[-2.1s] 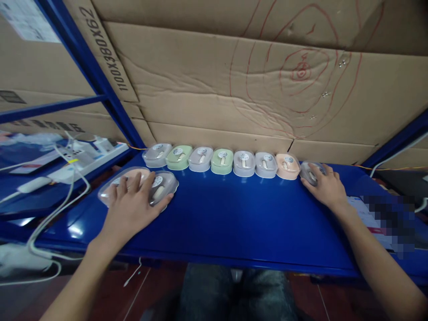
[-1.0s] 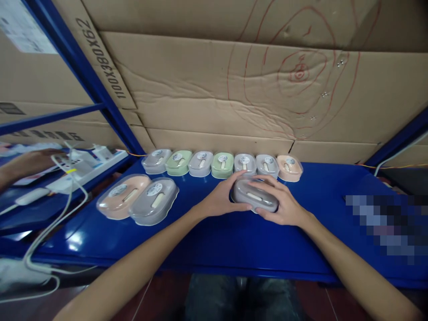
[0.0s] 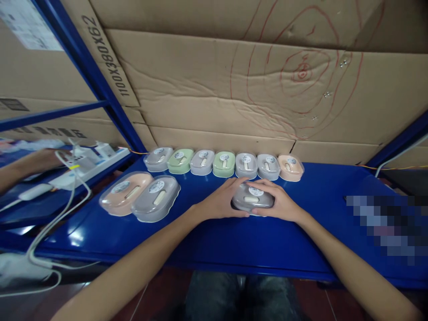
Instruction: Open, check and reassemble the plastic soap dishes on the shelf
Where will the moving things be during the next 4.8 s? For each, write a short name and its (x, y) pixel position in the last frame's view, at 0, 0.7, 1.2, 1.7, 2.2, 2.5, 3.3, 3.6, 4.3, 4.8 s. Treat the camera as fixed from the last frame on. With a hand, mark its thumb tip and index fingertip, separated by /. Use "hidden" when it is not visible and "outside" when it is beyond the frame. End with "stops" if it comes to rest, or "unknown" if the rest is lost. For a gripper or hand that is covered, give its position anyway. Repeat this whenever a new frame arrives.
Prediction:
grey soap dish shell: (253, 200) (245, 203) (246, 204) (248, 205) (249, 202) (251, 200) (281, 167) (284, 165) (283, 166) (261, 181)
clear soap dish lid with sticker: (253, 194) (279, 186) (277, 190) (284, 189) stops
cream soap dish base: hidden (244, 203) (246, 204) (247, 204) (248, 202) (253, 216) (247, 205) (246, 206) (247, 202) (250, 201)
left hand: (251, 219)/(252, 178) (241, 224)/(245, 192) (243, 225)/(247, 194) (247, 227)/(252, 187) (245, 223)/(250, 183) (247, 226)/(249, 178) (244, 227)/(246, 194) (242, 225)/(244, 196) (241, 221)/(245, 194) (246, 216)/(250, 181)
right hand: (252, 212)/(246, 184) (276, 197)/(274, 178) (279, 200)/(271, 180) (249, 224)/(243, 191) (248, 217)/(244, 198) (250, 210)/(247, 196) (298, 157)/(280, 157) (305, 157)/(276, 160) (304, 157)/(275, 160) (264, 193)/(260, 177)

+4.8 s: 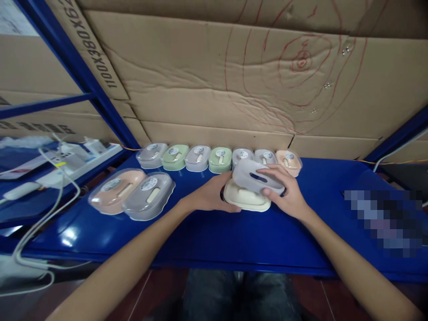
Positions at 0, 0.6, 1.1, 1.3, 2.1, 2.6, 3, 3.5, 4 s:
grey soap dish shell: (257, 177) (249, 187) (247, 190) (246, 190) (232, 178) (227, 179) (226, 176) (243, 191) (245, 192)
clear soap dish lid with sticker: (282, 185) (282, 185) (282, 185) (282, 185) (270, 185) (264, 188) (270, 176) (247, 188) (247, 190)
cream soap dish base: (246, 198) (249, 187) (247, 190) (245, 190) (232, 178) (227, 179) (226, 176) hidden hidden
left hand: (242, 213)/(246, 177) (241, 206)/(244, 173) (240, 188)/(241, 176) (239, 188)/(240, 182) (226, 171)/(229, 169) (220, 164)/(220, 166) (213, 157)/(216, 164) (228, 165)/(241, 179) (234, 168)/(246, 179)
right hand: (261, 189)/(257, 173) (251, 203)/(248, 183) (247, 210)/(244, 188) (247, 212)/(244, 181) (258, 189)/(261, 181) (257, 201)/(252, 177) (262, 182)/(262, 167) (247, 197)/(248, 171) (242, 204)/(243, 175)

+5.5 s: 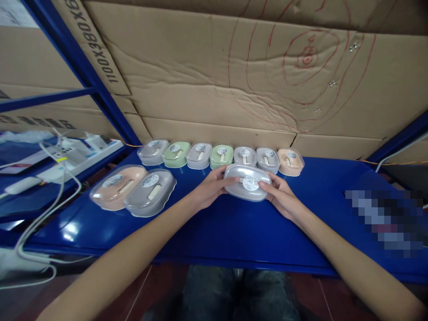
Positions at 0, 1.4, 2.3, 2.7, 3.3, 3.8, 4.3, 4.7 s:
grey soap dish shell: (247, 183) (241, 188) (238, 197) (220, 202) (184, 192) stops
clear soap dish lid with sticker: (248, 182) (241, 185) (238, 194) (220, 199) (185, 188) stops
left hand: (242, 180)/(240, 170) (236, 169)/(239, 170) (246, 186)/(246, 175) (228, 214)/(235, 191) (196, 200)/(201, 181) (198, 198)/(201, 179) (198, 198)/(201, 179) (196, 199)/(195, 178)
right hand: (258, 182)/(256, 177) (246, 196)/(255, 202) (256, 180)/(258, 205) (259, 176)/(258, 202) (256, 178)/(257, 202) stops

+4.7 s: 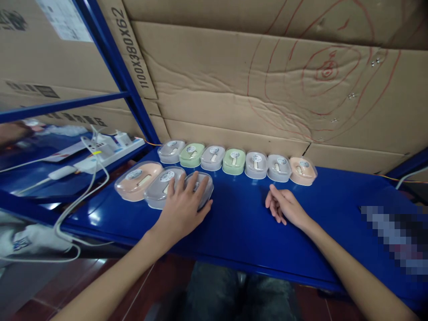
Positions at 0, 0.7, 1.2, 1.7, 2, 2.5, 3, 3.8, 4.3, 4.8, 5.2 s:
peach soap dish shell: (303, 171) (303, 170) (302, 174) (302, 174) (303, 175) (283, 182) (272, 197) (271, 198) stops
clear soap dish lid with sticker: (303, 168) (303, 168) (303, 171) (303, 171) (303, 172) (286, 178) (273, 193) (273, 193) (272, 193) (278, 182) (309, 168)
left hand: (208, 199)/(208, 179) (206, 198)/(208, 178) (207, 194)/(207, 177) (208, 194)/(206, 176) (227, 192)/(224, 171) (274, 194)/(264, 161) (271, 217)/(270, 177) (270, 217)/(265, 170) (270, 217)/(264, 174) (270, 217)/(263, 170) (269, 217)/(266, 186)
right hand: (267, 185)/(267, 207) (300, 177)/(307, 163) (293, 180)/(306, 172) (294, 184)/(308, 168) (296, 181)/(307, 169) (285, 195)/(280, 169) (266, 213)/(262, 181) (268, 204)/(266, 180) (266, 207)/(265, 181) (277, 193)/(274, 174) (301, 170)/(311, 158)

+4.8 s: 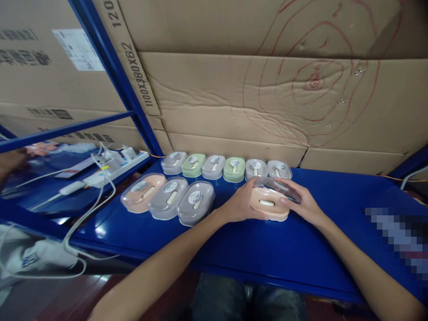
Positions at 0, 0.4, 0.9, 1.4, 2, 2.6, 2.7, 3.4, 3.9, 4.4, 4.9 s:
peach soap dish shell: (269, 204) (268, 204) (267, 202) (266, 202) (268, 193) (279, 181) (286, 177) (285, 177) (286, 178) (277, 184) (265, 190)
clear soap dish lid with sticker: (277, 188) (307, 172) (312, 182) (312, 179) (317, 181) stops
cream soap dish base: (267, 204) (267, 203) (265, 201) (265, 201) (265, 198) (264, 194) (264, 192) (246, 187) (244, 186) (244, 185) (248, 187)
left hand: (271, 223)/(263, 177) (271, 223)/(266, 192) (269, 219)/(267, 188) (266, 220)/(264, 186) (268, 204)/(259, 171) (267, 198)/(257, 173) (266, 193)/(254, 174) (237, 169)/(255, 172) (232, 167)/(252, 172) (233, 164)/(255, 172) (242, 167)/(258, 173)
right hand: (277, 198)/(273, 180) (299, 175)/(309, 162) (304, 181)/(314, 176) (298, 178)/(300, 170) (268, 205)/(264, 186) (290, 178)/(274, 179) (303, 172)/(281, 171) (295, 175)/(278, 176) (302, 173)/(277, 171) (279, 191)/(269, 185) (262, 200)/(269, 188)

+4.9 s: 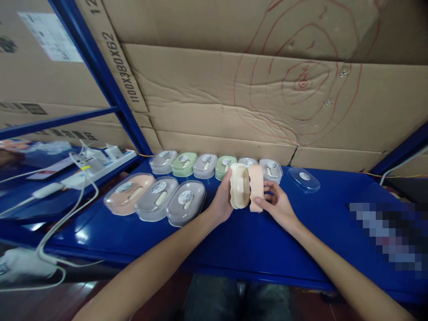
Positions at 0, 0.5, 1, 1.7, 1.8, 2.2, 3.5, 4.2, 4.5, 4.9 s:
peach soap dish shell: (256, 188) (254, 190) (253, 191) (250, 191) (248, 192) (246, 194) (243, 190) (252, 191) (255, 187) (256, 186)
clear soap dish lid with sticker: (304, 179) (304, 179) (304, 179) (304, 179) (304, 179) (304, 179) (261, 196) (260, 197) (263, 194) (260, 190)
cream soap dish base: (239, 185) (243, 190) (244, 191) (247, 192) (248, 192) (246, 194) hidden hidden hidden hidden
left hand: (233, 166)/(249, 172) (243, 171)/(252, 169) (245, 174)/(248, 170) (246, 176)/(250, 171) (248, 178)/(254, 175) (256, 189)/(254, 184) (242, 172)/(247, 170) (256, 185)/(252, 176) (264, 193)/(263, 179) (264, 203)/(256, 181)
right hand: (253, 198)/(260, 186) (250, 201)/(258, 188) (249, 202)/(256, 188) (250, 199)/(255, 190) (250, 200)/(256, 193) (270, 183)/(273, 188) (258, 197)/(263, 174) (249, 206)/(263, 178) (254, 198)/(268, 176) (267, 184)/(270, 179)

